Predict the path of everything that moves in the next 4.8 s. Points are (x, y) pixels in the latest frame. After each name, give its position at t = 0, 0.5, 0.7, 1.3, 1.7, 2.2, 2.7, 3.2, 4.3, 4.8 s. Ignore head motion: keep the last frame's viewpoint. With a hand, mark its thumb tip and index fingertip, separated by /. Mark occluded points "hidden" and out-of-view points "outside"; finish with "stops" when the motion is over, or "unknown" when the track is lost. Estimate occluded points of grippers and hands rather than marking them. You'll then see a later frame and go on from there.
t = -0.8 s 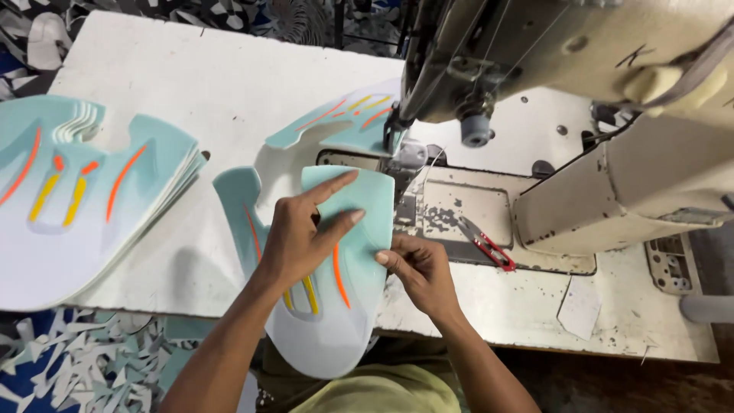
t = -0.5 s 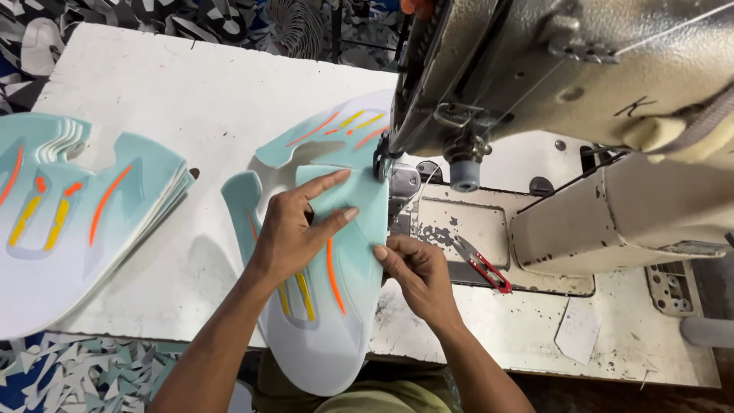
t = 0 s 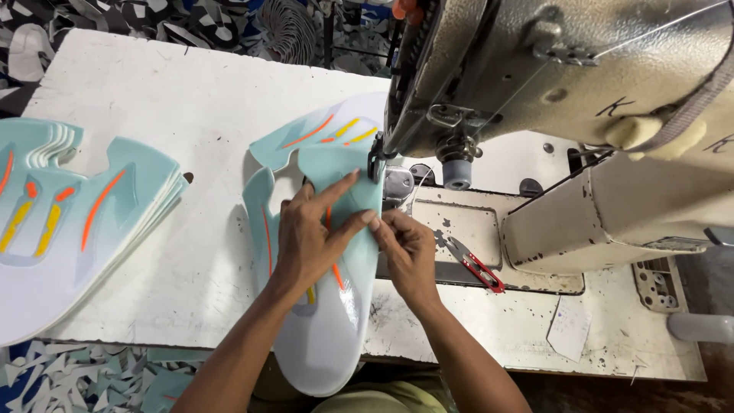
mint and white shoe upper with orange and yellow stripes: (323, 275) (323, 260) (322, 245) (319, 265) (327, 261) (286, 228) (289, 177) (270, 137) (281, 205) (319, 178)
mint and white shoe upper with orange and yellow stripes: (333, 128) (335, 122) (318, 86) (364, 81) hidden hidden hidden hidden hidden hidden
left hand: (372, 217)/(354, 172) (384, 199)/(358, 161) (383, 192)/(354, 150) (379, 200)/(346, 157) (331, 231)/(284, 174) (305, 192)/(301, 146) (310, 136)/(297, 97) (273, 109)/(245, 55) (307, 246)/(282, 207) (336, 264)/(328, 227)
right hand: (374, 221)/(371, 232) (402, 155)/(413, 154) (388, 134)/(395, 125) (406, 122)/(405, 114) (423, 225)/(408, 235) (360, 276)/(352, 280) (371, 216)/(358, 219) (371, 213)/(360, 221) (358, 292)/(354, 292) (368, 224)/(361, 225)

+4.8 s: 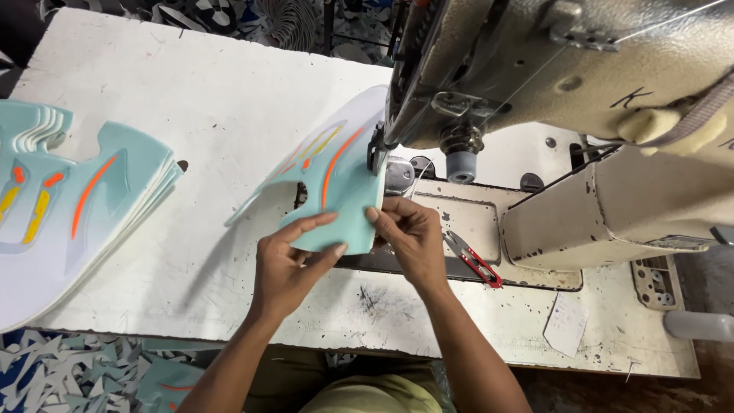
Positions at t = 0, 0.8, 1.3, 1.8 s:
mint and white shoe upper with orange and yellow stripes: (327, 166) (337, 128) (329, 137) (329, 137)
left hand: (342, 251)/(335, 215) (364, 185)/(356, 150) (144, 215)/(70, 147) (143, 208)/(103, 140)
right hand: (374, 213)/(367, 214) (659, 265)/(677, 252) (680, 260)/(725, 242) (605, 261)/(620, 263)

